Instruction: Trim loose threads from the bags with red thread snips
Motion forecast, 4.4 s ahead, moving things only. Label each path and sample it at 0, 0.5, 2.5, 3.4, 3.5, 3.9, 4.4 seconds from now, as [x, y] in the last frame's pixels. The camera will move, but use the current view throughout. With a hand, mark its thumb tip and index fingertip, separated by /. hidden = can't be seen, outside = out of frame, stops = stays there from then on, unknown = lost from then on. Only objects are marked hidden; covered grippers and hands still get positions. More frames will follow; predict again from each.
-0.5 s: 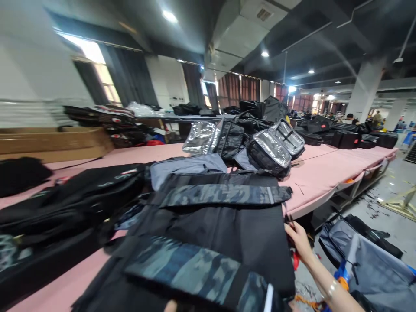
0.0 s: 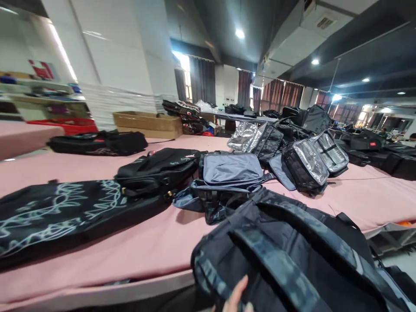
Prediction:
camouflage backpack with black mesh back: [249, 230] [255, 218] [266, 214] [262, 217] [265, 216] stops
red thread snips: [294, 270] [262, 241] [305, 258] [289, 287] outside [283, 264] [282, 264]

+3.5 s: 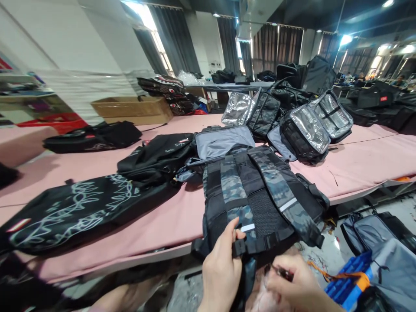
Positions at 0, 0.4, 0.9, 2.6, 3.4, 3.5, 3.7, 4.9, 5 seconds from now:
red thread snips: [284, 273] [275, 241] [274, 243] [263, 235] [265, 240] [266, 241] [266, 240] [325, 234] [319, 242]
left hand: [230, 251]/[238, 222] [253, 258]/[254, 234] [251, 259]/[249, 254] unknown
right hand: [263, 280]/[270, 290] [256, 247]/[259, 249] [262, 249]/[262, 240] [248, 244]/[249, 247] [271, 245]/[264, 236] [273, 245]/[265, 238] [274, 245]/[267, 238] [319, 228]/[315, 224] [314, 236]/[310, 231]

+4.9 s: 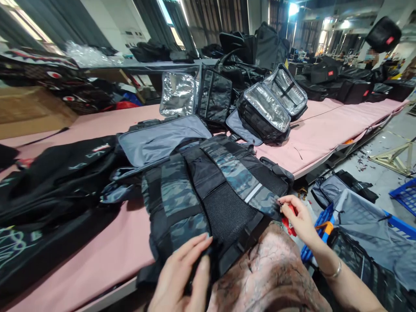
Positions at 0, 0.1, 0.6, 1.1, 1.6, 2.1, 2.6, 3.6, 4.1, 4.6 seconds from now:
camouflage backpack with black mesh back: [213, 195] [212, 194] [216, 196] [216, 200] [215, 199] [215, 197] [209, 200] [208, 208] [216, 202] [217, 203]
red thread snips: [287, 209] [282, 218] [279, 233] [263, 236] [250, 241] [269, 233] [234, 243] [263, 231] [215, 283] [213, 277]
right hand: [280, 206]/[277, 203] [277, 214]/[274, 211] [273, 233]/[268, 229] [263, 238]/[257, 237] [256, 242]/[253, 245] [262, 234]/[257, 229] [240, 248]/[232, 242] [257, 232]/[252, 224] [218, 276]/[195, 270] [213, 285]/[195, 269]

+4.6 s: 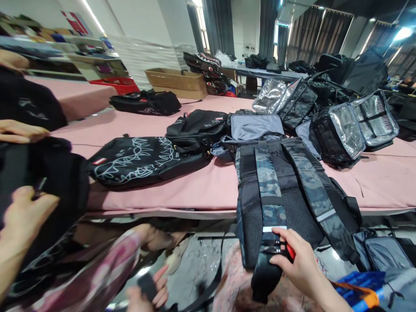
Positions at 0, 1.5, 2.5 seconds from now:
red thread snips: [282, 249] [289, 241] [305, 237]
left hand: [140, 274]/[165, 272] [278, 248]/[274, 258] [281, 258]/[277, 269]
right hand: [279, 255]/[272, 233] [292, 243]/[287, 237] [292, 242]/[290, 232]

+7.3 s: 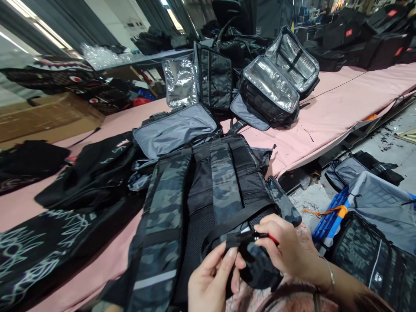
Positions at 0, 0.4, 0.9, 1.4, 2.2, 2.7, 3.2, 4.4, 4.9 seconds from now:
camouflage backpack with black mesh back: [202, 215] [202, 215] [202, 215] [202, 215] [204, 214] [213, 200] [219, 188] [219, 181] [218, 182]
red thread snips: [265, 236] [264, 228] [260, 225] [260, 236] [260, 236] [289, 227] [308, 233] [298, 220] [295, 218]
left hand: [237, 249]/[236, 250] [244, 263]/[248, 270] [235, 253]/[233, 250] [238, 255]/[237, 249] [240, 258]/[239, 249] unknown
right hand: [262, 238]/[254, 234] [248, 240]/[246, 238] [253, 231]/[248, 223] [256, 237]/[250, 239] [261, 238]/[255, 239] [282, 227]/[277, 226] [303, 230]/[301, 224] [295, 218]/[295, 219] [292, 216]/[292, 217]

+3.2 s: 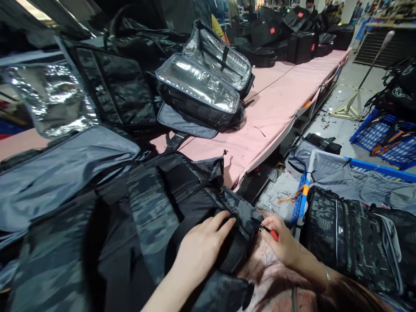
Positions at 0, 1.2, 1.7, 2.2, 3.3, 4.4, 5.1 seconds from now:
camouflage backpack with black mesh back: [133, 238] [135, 228] [134, 229] [128, 231] [126, 234] [132, 230] [142, 235]
red thread snips: [270, 232] [259, 224] [256, 222] [250, 213] [250, 188] [258, 192] [262, 194]
left hand: [221, 230]/[235, 219] [226, 229]/[226, 228] [226, 230]/[227, 228] [226, 230]/[227, 227] [226, 230]/[227, 227] [227, 229]/[229, 226] [224, 244]/[230, 233]
right hand: [264, 231]/[262, 226] [255, 223]/[256, 224] [252, 221]/[253, 223] [248, 215]/[248, 215] [246, 192]/[245, 187] [253, 194]/[250, 192] [257, 197]/[253, 197]

